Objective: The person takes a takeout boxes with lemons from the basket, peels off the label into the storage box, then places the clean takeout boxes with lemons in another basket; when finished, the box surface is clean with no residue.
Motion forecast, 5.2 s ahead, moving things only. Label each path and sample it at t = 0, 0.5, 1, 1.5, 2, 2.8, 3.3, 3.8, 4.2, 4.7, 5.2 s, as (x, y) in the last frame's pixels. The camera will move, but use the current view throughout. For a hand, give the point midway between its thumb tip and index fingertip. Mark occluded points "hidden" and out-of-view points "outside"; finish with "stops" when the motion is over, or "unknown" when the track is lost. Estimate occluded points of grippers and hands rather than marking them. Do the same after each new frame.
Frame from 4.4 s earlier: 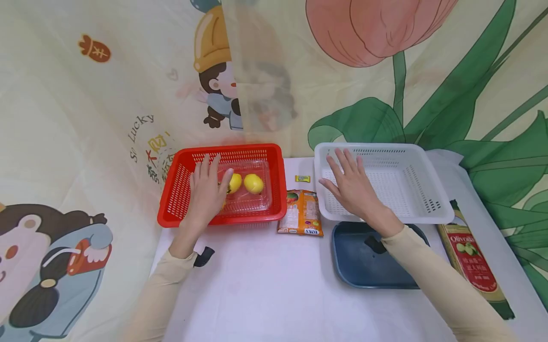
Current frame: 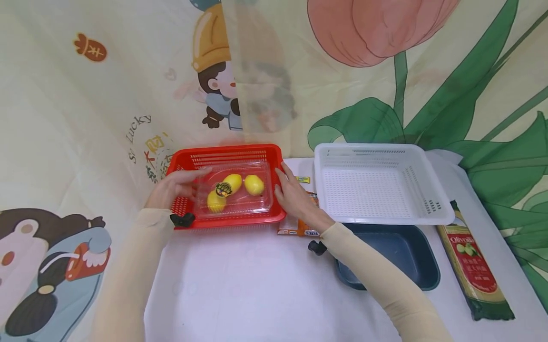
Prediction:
clear plastic takeout box with lemons: (235, 187) (236, 186) (236, 185) (232, 181) (223, 181) (222, 210) (222, 240) (224, 273) stops
round black and gold label sticker: (223, 189) (224, 187) (224, 185) (219, 181) (208, 181) (202, 215) (201, 245) (203, 278) (207, 284) (212, 277) (212, 277)
left hand: (209, 171) (210, 168) (212, 166) (208, 162) (197, 158) (192, 178) (191, 201) (189, 230) (186, 243) (193, 241) (195, 239)

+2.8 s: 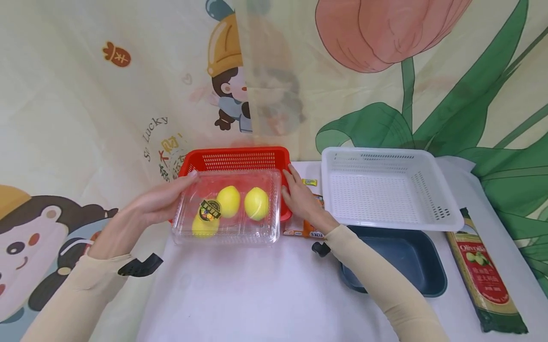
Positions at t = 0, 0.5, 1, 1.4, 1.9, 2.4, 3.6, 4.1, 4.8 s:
clear plastic takeout box with lemons: (230, 206) (228, 234) (229, 267) (231, 272) (233, 269) stops
round black and gold label sticker: (210, 210) (208, 238) (209, 271) (213, 278) (218, 272) stops
left hand: (202, 175) (201, 197) (197, 225) (194, 237) (201, 236) stops
right hand: (281, 178) (281, 178) (281, 179) (281, 178) (281, 178) (281, 178) (253, 194) (220, 255) (218, 277)

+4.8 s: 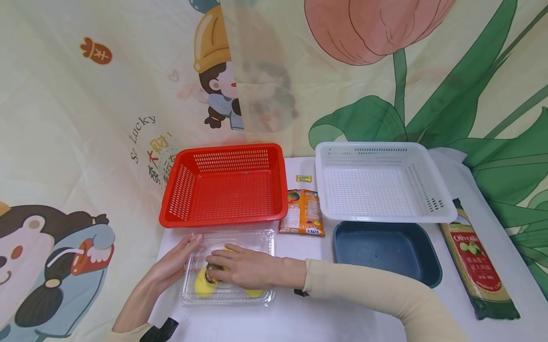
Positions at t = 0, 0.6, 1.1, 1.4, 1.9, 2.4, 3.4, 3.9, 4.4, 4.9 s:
round black and gold label sticker: (213, 273) (212, 273) (210, 275) (211, 276) (222, 270) (248, 259) (338, 233) (352, 241) (351, 245) (352, 247)
right hand: (214, 279) (213, 280) (210, 281) (210, 281) (221, 275) (247, 264) (339, 238) (354, 243) (351, 245) (352, 247)

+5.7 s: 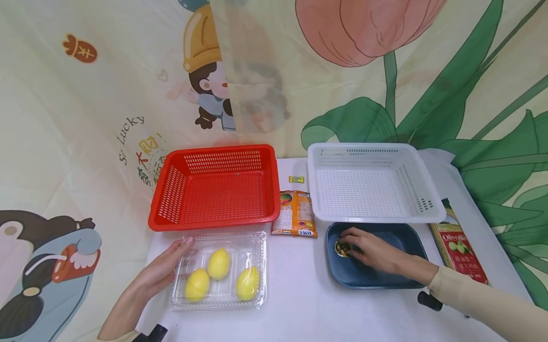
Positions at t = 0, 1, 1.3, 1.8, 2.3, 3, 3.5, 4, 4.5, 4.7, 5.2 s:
left hand: (190, 242) (190, 240) (189, 241) (190, 242) (190, 242) (190, 242) (191, 243) (186, 243) (187, 244) (188, 244) (194, 231)
right hand: (344, 251) (336, 228) (351, 199) (395, 170) (418, 164) (417, 165) (416, 169) stops

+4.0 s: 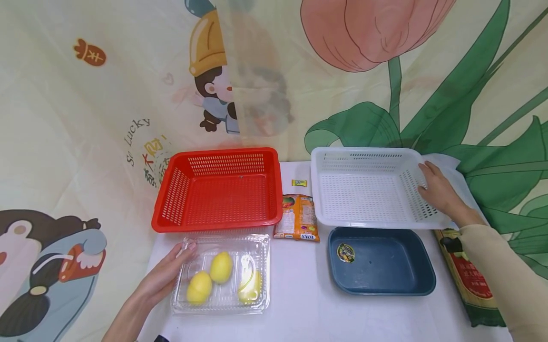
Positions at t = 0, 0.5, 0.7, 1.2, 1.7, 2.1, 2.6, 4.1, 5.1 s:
clear plastic takeout box with lemons: (223, 275) (223, 277) (224, 280) (231, 273) (244, 252) (263, 227) (290, 201) (368, 177) (378, 180)
left hand: (188, 245) (189, 246) (191, 246) (197, 233) (215, 214) (232, 192) (261, 166) (335, 148) (346, 155)

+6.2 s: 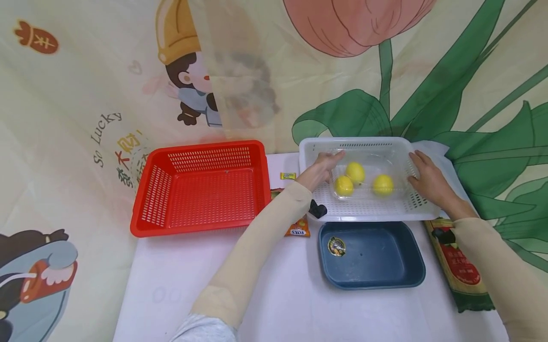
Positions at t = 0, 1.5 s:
left hand: (337, 153) (324, 129)

